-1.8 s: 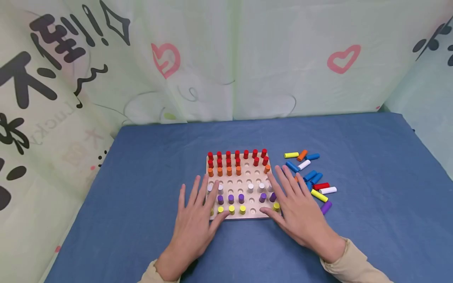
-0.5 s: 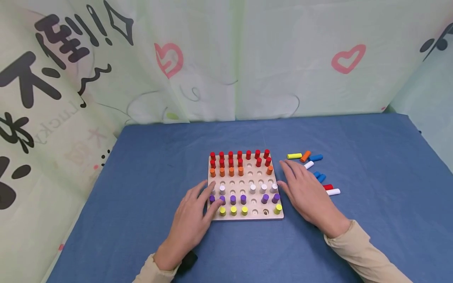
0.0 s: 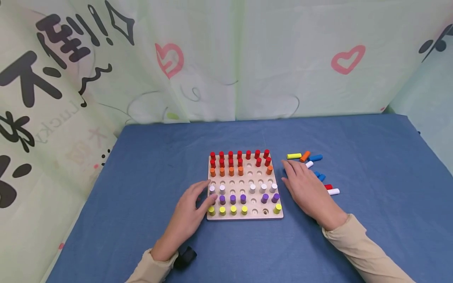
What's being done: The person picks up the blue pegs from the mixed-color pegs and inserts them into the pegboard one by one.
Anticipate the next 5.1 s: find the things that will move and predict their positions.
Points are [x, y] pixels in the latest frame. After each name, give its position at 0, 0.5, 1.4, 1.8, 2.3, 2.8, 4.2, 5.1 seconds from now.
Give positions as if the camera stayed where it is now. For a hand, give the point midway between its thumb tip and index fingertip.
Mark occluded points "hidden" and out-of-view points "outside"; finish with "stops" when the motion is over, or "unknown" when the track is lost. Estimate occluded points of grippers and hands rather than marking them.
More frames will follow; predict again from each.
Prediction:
blue cylindrical peg: hidden hidden hidden hidden hidden [284, 170] [272, 165] [257, 167]
right hand: [287, 172] [288, 173] [289, 174] [288, 173] [288, 173] [287, 172] [273, 168] [261, 170]

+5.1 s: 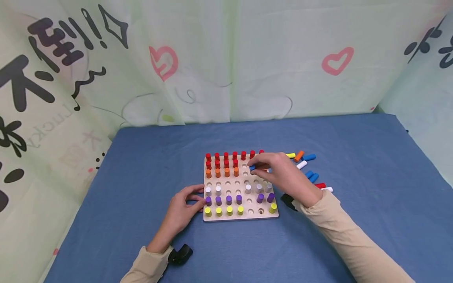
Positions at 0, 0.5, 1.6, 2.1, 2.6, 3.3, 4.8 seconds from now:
blue cylindrical peg: [253, 167] [245, 168] [225, 170] [219, 173] [213, 175] [210, 179] [209, 183]
right hand: [256, 171] [249, 171] [229, 172] [223, 173] [218, 176] [214, 180] [214, 183]

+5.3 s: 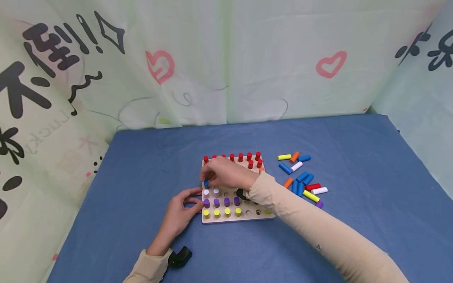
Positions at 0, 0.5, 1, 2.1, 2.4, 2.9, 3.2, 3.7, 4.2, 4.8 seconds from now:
right hand: [212, 184] [218, 182] [229, 179] [257, 168] [264, 166] [273, 163] [278, 164] [282, 166] stops

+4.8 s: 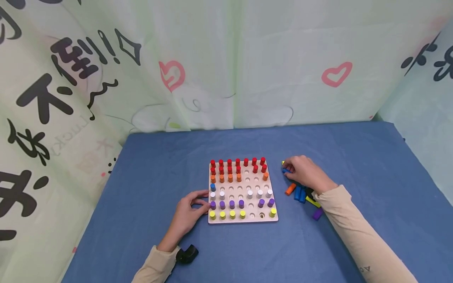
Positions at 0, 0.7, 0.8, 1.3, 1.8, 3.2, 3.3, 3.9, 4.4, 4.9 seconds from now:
blue cylindrical peg: [285, 171] [283, 167] [283, 166] [280, 166] [273, 166] [250, 168] [248, 168] [238, 173] [232, 177] [227, 179]
right hand: [288, 171] [286, 168] [286, 168] [283, 168] [276, 168] [253, 170] [252, 170] [242, 176] [238, 179] [232, 181]

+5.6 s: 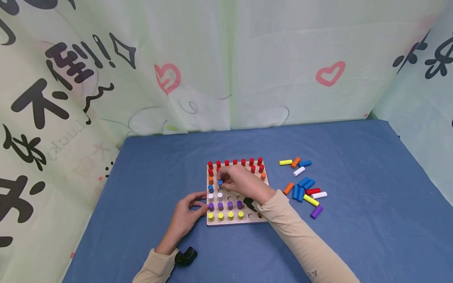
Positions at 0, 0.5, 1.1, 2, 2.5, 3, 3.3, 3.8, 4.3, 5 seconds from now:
right hand: [225, 184] [225, 186] [224, 187] [224, 187] [226, 185] [237, 183] [244, 182] [260, 178] [276, 177] [289, 188]

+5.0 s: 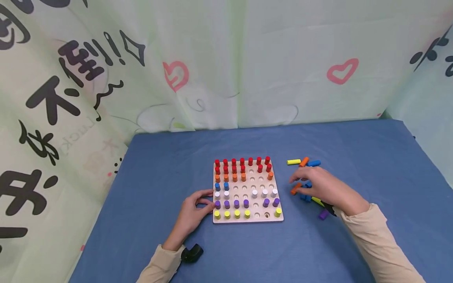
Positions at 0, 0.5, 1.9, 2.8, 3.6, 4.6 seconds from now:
blue cylindrical peg: [303, 192] [303, 192] [299, 192] [298, 191] [290, 186] [281, 178]
right hand: [297, 189] [302, 194] [300, 195] [299, 195] [294, 188] [283, 180]

